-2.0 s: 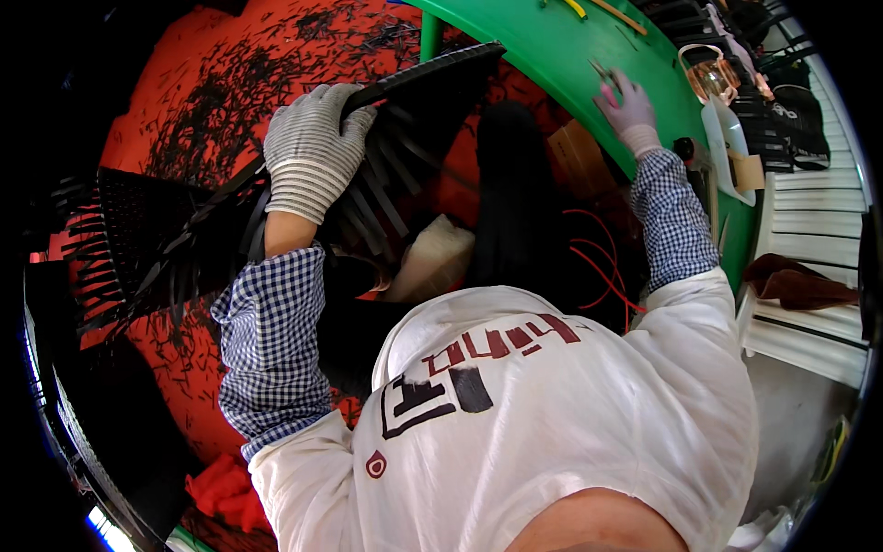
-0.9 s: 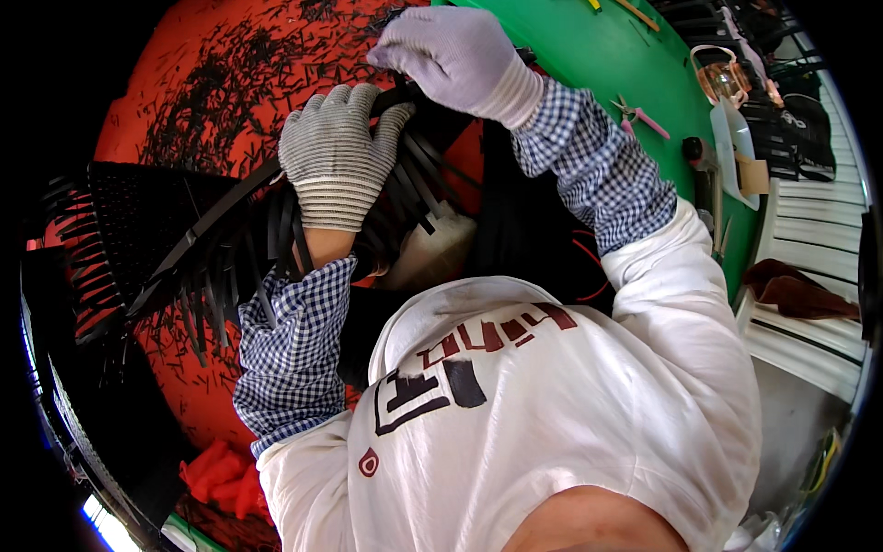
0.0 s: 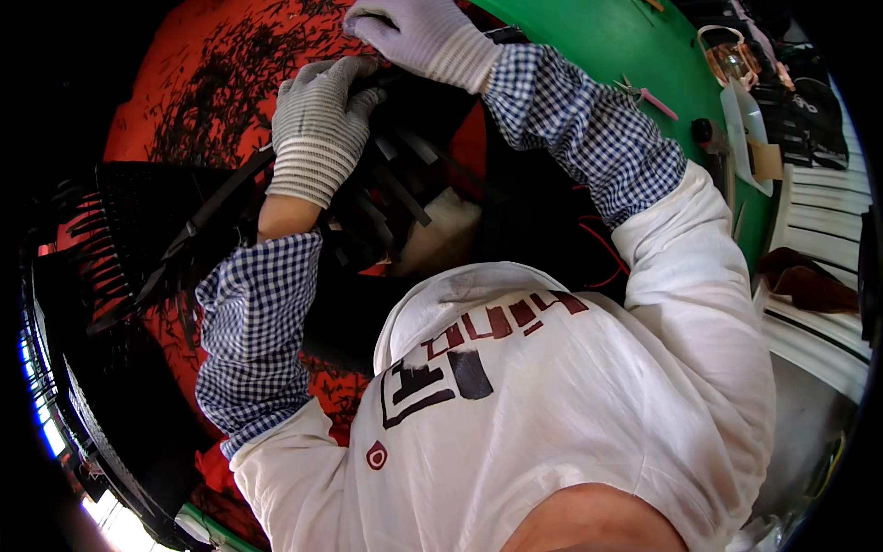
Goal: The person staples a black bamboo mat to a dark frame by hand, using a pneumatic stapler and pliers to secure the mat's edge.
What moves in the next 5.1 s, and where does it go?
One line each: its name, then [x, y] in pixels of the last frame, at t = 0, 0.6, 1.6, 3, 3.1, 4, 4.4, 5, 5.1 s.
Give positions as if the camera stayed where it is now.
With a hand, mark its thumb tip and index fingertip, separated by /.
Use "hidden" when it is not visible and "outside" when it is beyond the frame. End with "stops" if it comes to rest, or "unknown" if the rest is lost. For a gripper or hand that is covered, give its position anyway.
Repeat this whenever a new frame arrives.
black woven mat on frame: [378, 131] [368, 163] [379, 160] [371, 148] [371, 148] [357, 137] [349, 129] [355, 122] [355, 121]
left hand: [365, 85]/[357, 62] [377, 110]/[375, 78] [372, 98]/[384, 78] [349, 106]/[344, 76] [351, 105]/[345, 75] [335, 75]/[328, 69] [343, 66]/[327, 68] [340, 56]/[327, 57] [342, 56]/[329, 60]
right hand: [358, 22]/[360, 23] [392, 121]/[375, 119] [390, 120]/[353, 134] [370, 109]/[352, 94] [370, 107]/[352, 92] [392, 50]/[413, 51] [426, 28]/[425, 18] [719, 177]/[741, 181] [708, 176]/[728, 178]

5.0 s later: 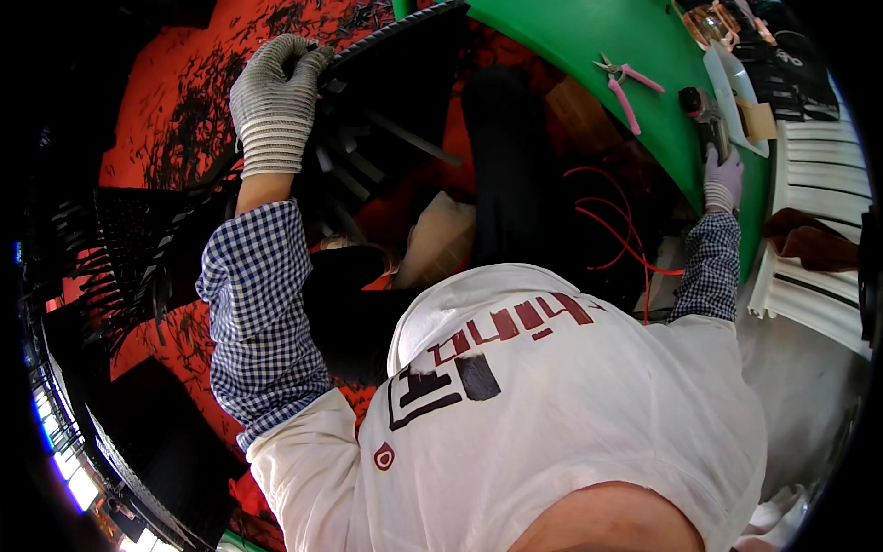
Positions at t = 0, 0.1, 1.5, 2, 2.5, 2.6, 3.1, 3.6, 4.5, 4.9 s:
pink-handled pliers: [622, 81] [622, 81] [622, 81] [622, 81] [622, 81] [622, 81] [622, 81] [621, 75] [381, 31] [460, 25]
gray pneumatic stapler: [704, 115] [704, 115] [424, 166] [413, 162] [431, 152] [447, 143] [701, 111] stops
black woven mat on frame: [345, 110] [345, 110] [343, 125] [341, 122] [348, 113] [340, 118] [349, 127] [343, 127] [355, 117] [359, 123]
left hand: [325, 47]/[313, 50] [327, 48]/[315, 55] [339, 52]/[330, 61] [344, 53]/[331, 61] [353, 40]/[339, 48] [340, 44]/[329, 54] [316, 101]/[299, 95] [293, 101]/[289, 86] [352, 91]/[308, 76] [336, 87]/[310, 80]
right hand: [710, 139]/[732, 141] [699, 140]/[719, 140] [464, 183]/[438, 124] [460, 168]/[433, 119] [469, 156]/[450, 112] [484, 156]/[472, 101] [694, 125]/[711, 125] [613, 93]/[624, 58] [396, 51]/[373, 23] [455, 54]/[439, 7]

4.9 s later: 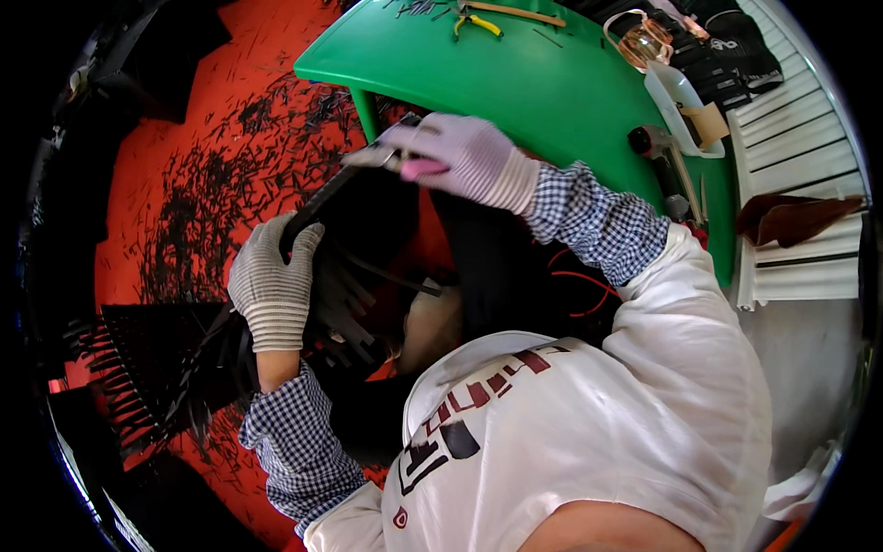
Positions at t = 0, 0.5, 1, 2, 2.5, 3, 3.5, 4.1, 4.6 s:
pink-handled pliers: [410, 161] [506, 142] [565, 136] stops
black woven mat on frame: [342, 251] [330, 251] [344, 266] [359, 250] [357, 276] [365, 266] [367, 273] [361, 275] [348, 278]
left hand: [315, 222]/[291, 215] [313, 222]/[300, 210] [338, 229]/[318, 214] [337, 228]/[323, 207] [325, 229]/[319, 207] [340, 224]/[340, 188] [339, 229]/[345, 179] [347, 197]/[349, 194] [300, 200]/[304, 205]
right hand: [413, 170]/[389, 129] [532, 111]/[537, 84] [373, 228]/[350, 221] [305, 193]/[314, 186] [362, 269]/[350, 260] [386, 267]/[364, 258] [387, 243]/[356, 243] [373, 221]/[367, 201] [344, 247]/[357, 223]

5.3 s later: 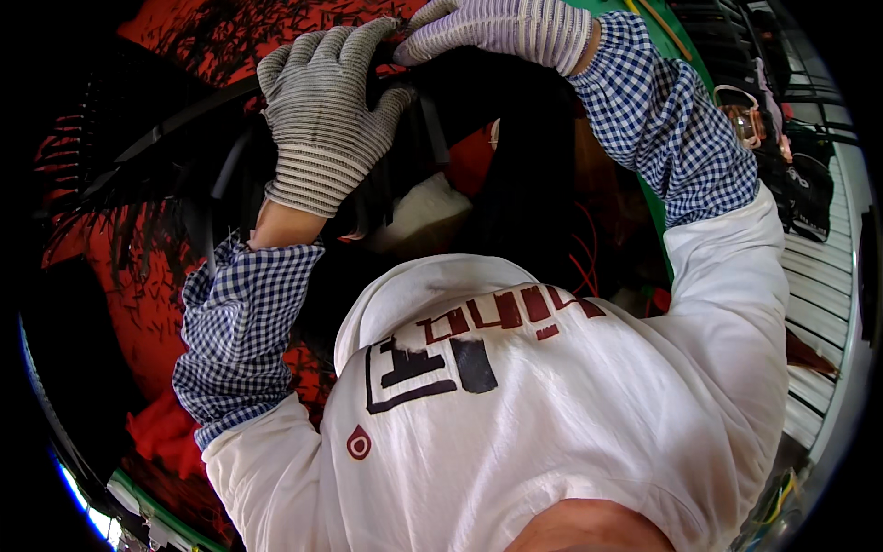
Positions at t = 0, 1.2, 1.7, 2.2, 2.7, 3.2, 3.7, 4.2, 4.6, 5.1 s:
black woven mat on frame: [395, 124] [434, 93] [433, 100] [417, 129] [309, 85] [291, 107] [291, 109] [297, 95] [329, 92] [337, 98]
left hand: [396, 83]/[389, 23] [437, 47]/outside [417, 61]/[422, 11] [406, 89]/[391, 78] [361, 32]/[352, 26] [380, 46]/[355, 44] [390, 42]/[367, 42] [385, 37]/[373, 32] [397, 44]/[376, 37] [397, 50]/[380, 44]
right hand: [407, 61]/[415, 58] [454, 18]/[450, 7] [425, 37]/[424, 31] [405, 50]/[410, 37] outside [360, 12]/[367, 0] [364, 10]/[375, 2] [376, 5]/outside outside/[383, 5] [419, 32]/[410, 24]

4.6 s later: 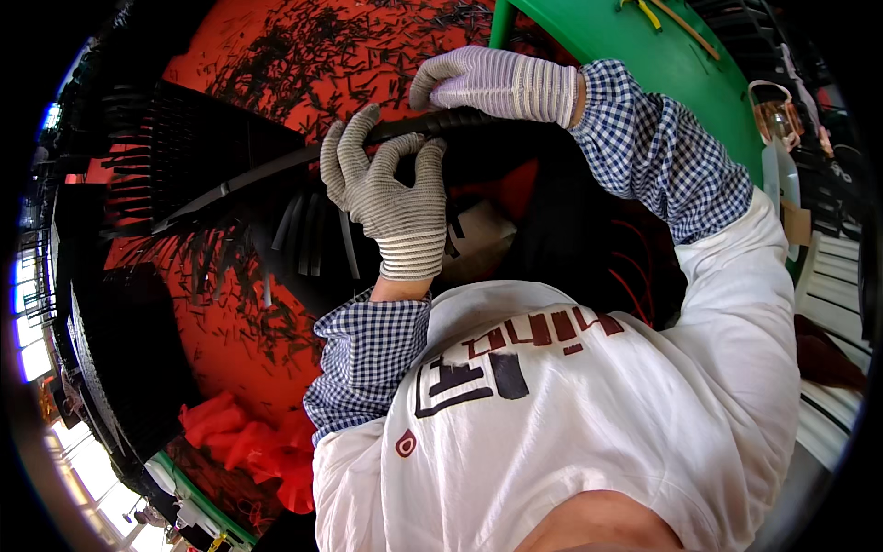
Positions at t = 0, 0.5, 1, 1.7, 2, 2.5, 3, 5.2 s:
black woven mat on frame: [393, 186] [400, 188] [400, 191] [398, 195] [398, 197] [400, 197] [401, 197] [480, 130]
left hand: [436, 144]/[419, 141] [437, 149]/[423, 147] [436, 153]/[419, 150] [433, 155]/[415, 150] [432, 161]/[416, 155] [438, 160]/[418, 155] [431, 158]/[414, 155] [473, 48]/[471, 50]
right hand: [426, 99]/[418, 104] [452, 122]/[445, 112] [433, 111]/[420, 114] [434, 124]/[414, 126] [439, 125]/[418, 128] [450, 131]/[434, 131] [456, 134]/[442, 128] [503, 74]/[508, 68]

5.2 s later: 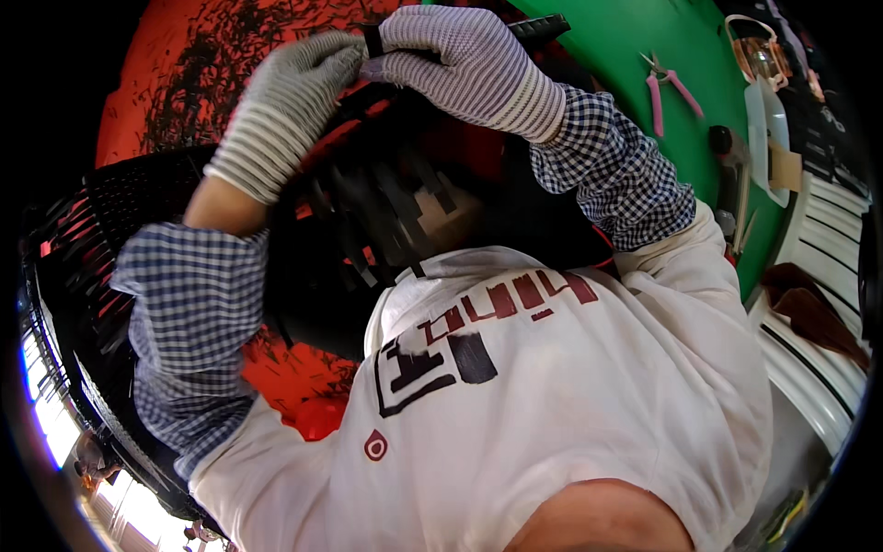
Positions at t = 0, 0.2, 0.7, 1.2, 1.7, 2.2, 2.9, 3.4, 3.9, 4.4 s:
black woven mat on frame: [378, 135] [394, 148] [386, 166] [391, 172] [394, 191] [404, 183] [406, 175] [390, 144] [404, 135] [416, 129]
left hand: [350, 36]/[356, 32] [367, 98]/[370, 73] [374, 118]/[364, 96] [382, 122]/[379, 99] [408, 144]/[385, 117] [403, 138]/[380, 120] [400, 131]/[382, 113] [376, 73]/[367, 62] [418, 53]/[400, 52] [430, 42]/[412, 31]
right hand: [380, 68]/[388, 55] [384, 78]/[399, 67] [361, 91]/[375, 81] [402, 95]/[409, 93] [382, 158]/[396, 132] [360, 71]/[400, 71] [455, 126]/[455, 85] [620, 38]/[626, 10] [735, 194]/[742, 198] [727, 166]/[750, 171]

